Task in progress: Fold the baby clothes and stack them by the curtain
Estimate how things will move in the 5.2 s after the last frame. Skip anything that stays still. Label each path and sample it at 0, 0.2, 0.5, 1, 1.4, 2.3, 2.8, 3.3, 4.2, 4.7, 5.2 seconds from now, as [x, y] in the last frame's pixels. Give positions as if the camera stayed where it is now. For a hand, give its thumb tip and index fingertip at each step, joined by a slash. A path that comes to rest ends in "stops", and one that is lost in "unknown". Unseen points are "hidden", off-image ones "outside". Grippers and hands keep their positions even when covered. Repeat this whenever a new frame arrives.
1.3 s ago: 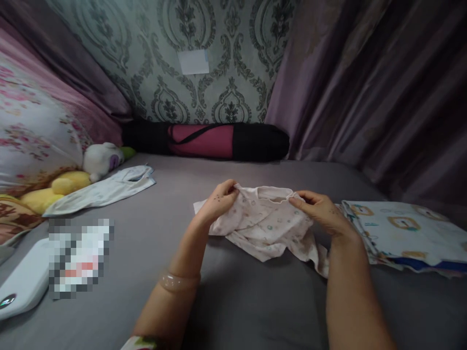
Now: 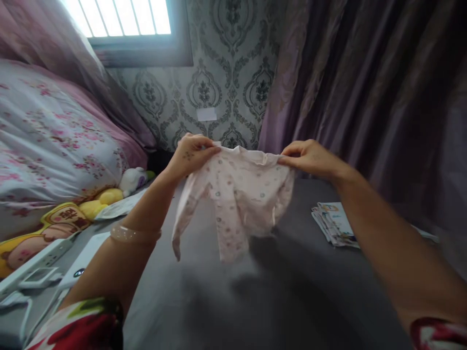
pale pink patterned long-sleeve baby shirt: [244, 190] [242, 172] [251, 169] [249, 172] [247, 170] [230, 181] [241, 252] [238, 230] [239, 232] [239, 228] [239, 228]
right hand: [281, 152]/[280, 155] [276, 153]/[277, 156] [276, 149]/[277, 153] [277, 148]/[279, 153] [277, 138]/[277, 142] [287, 148]/[285, 145] [255, 208]/[255, 211] [252, 200]/[254, 202] [245, 196]/[247, 197] [246, 194]/[247, 196] [278, 208]/[274, 202]

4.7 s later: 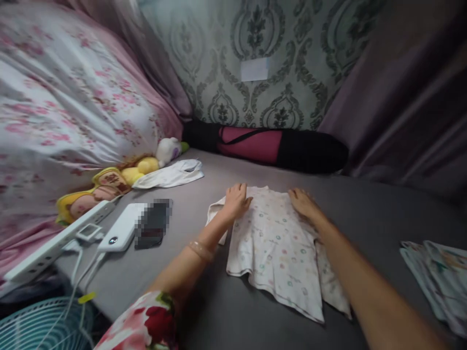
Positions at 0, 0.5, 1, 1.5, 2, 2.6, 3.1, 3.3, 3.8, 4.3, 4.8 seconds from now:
left hand: [250, 199]/[247, 189] [169, 234]/[163, 226] [168, 230]/[158, 225] [216, 219]/[205, 221] [199, 197]/[205, 195] [268, 201]/[276, 201] [314, 214]/[315, 213] [315, 209]/[316, 210] [316, 211]/[315, 211] stops
right hand: [289, 192]/[289, 193] [349, 237]/[337, 220] [348, 241]/[339, 230] [347, 252]/[353, 272] [338, 273]/[337, 269] [405, 285]/[377, 269] [399, 274]/[386, 270] [401, 271]/[394, 268] [410, 265]/[395, 262] [317, 231]/[323, 219] [360, 256]/[368, 244]

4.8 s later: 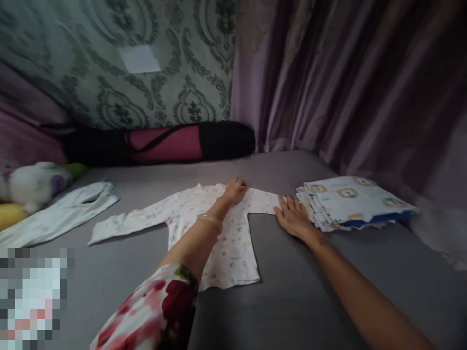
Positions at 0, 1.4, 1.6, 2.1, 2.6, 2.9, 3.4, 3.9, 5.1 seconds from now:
pale pink patterned long-sleeve baby shirt: [215, 231] [216, 222] [215, 222] [214, 228] [211, 233] [212, 232] [209, 230] [209, 230] [206, 233]
left hand: [245, 187]/[244, 185] [91, 228]/[91, 221] [95, 223]/[97, 212] [145, 216]/[143, 207] [178, 201]/[182, 193] [202, 197]/[202, 188] [196, 200]/[192, 188] [162, 272]/[158, 282] [149, 279]/[157, 272]
right hand: [276, 208]/[280, 197] [166, 205]/[172, 194] [166, 205]/[172, 194] [170, 205]/[172, 194] [197, 202]/[202, 187] [216, 198]/[219, 185] [224, 193]/[225, 181] [253, 267]/[249, 258] [260, 275]/[255, 275]

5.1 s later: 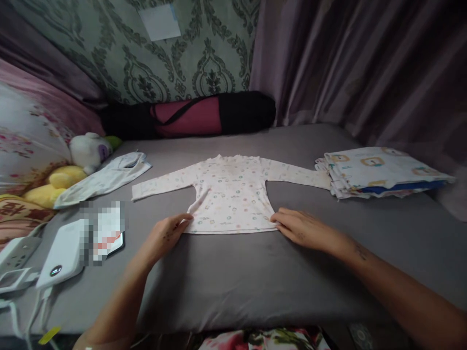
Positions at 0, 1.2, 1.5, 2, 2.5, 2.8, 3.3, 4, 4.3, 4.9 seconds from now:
left hand: [188, 222]/[192, 220] [276, 225]/[278, 227] [287, 227]/[282, 218] [299, 267]/[291, 235] [194, 186]/[190, 194] [198, 188]/[194, 190] [193, 184]/[192, 187] [218, 194]/[217, 185] [222, 204]/[218, 188] [225, 235]/[231, 227]
right hand: [280, 227]/[274, 228] [272, 174]/[269, 177] [272, 174]/[268, 176] [238, 189]/[241, 176] [234, 213]/[232, 216] [211, 188]/[208, 180] [196, 199]/[202, 182] [232, 181]/[229, 177] [240, 204]/[237, 187] [251, 234]/[244, 229]

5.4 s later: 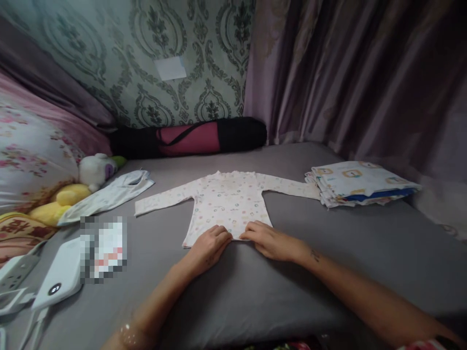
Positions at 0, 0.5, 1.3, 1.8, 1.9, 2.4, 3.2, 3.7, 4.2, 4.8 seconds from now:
left hand: [230, 240]/[235, 242] [219, 211]/[223, 210] [216, 228]/[206, 211] [202, 238]/[199, 219] [195, 243]/[196, 224] [240, 191]/[244, 190] [264, 192]/[258, 176] [263, 192]/[259, 177] unknown
right hand: [254, 240]/[240, 244] [242, 219]/[233, 221] [240, 224]/[241, 208] [266, 233]/[259, 217] [276, 237]/[266, 221] [308, 185]/[305, 187] unknown

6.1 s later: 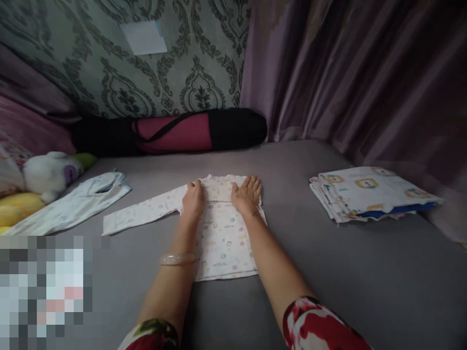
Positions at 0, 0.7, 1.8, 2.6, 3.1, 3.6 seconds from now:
pale pink patterned long-sleeve baby shirt: [223, 225] [224, 226] [224, 226] [224, 225] [228, 223] [234, 224]
left hand: [200, 190]/[202, 184] [199, 190]/[199, 186] [198, 188]/[198, 187] [221, 190]/[216, 184] [222, 190]/[203, 182] [220, 188]/[202, 182]
right hand: [235, 183]/[251, 177] [205, 199]/[207, 188] [237, 184]/[252, 176] [227, 188]/[233, 177] [233, 185]/[250, 177] [245, 183]/[258, 174]

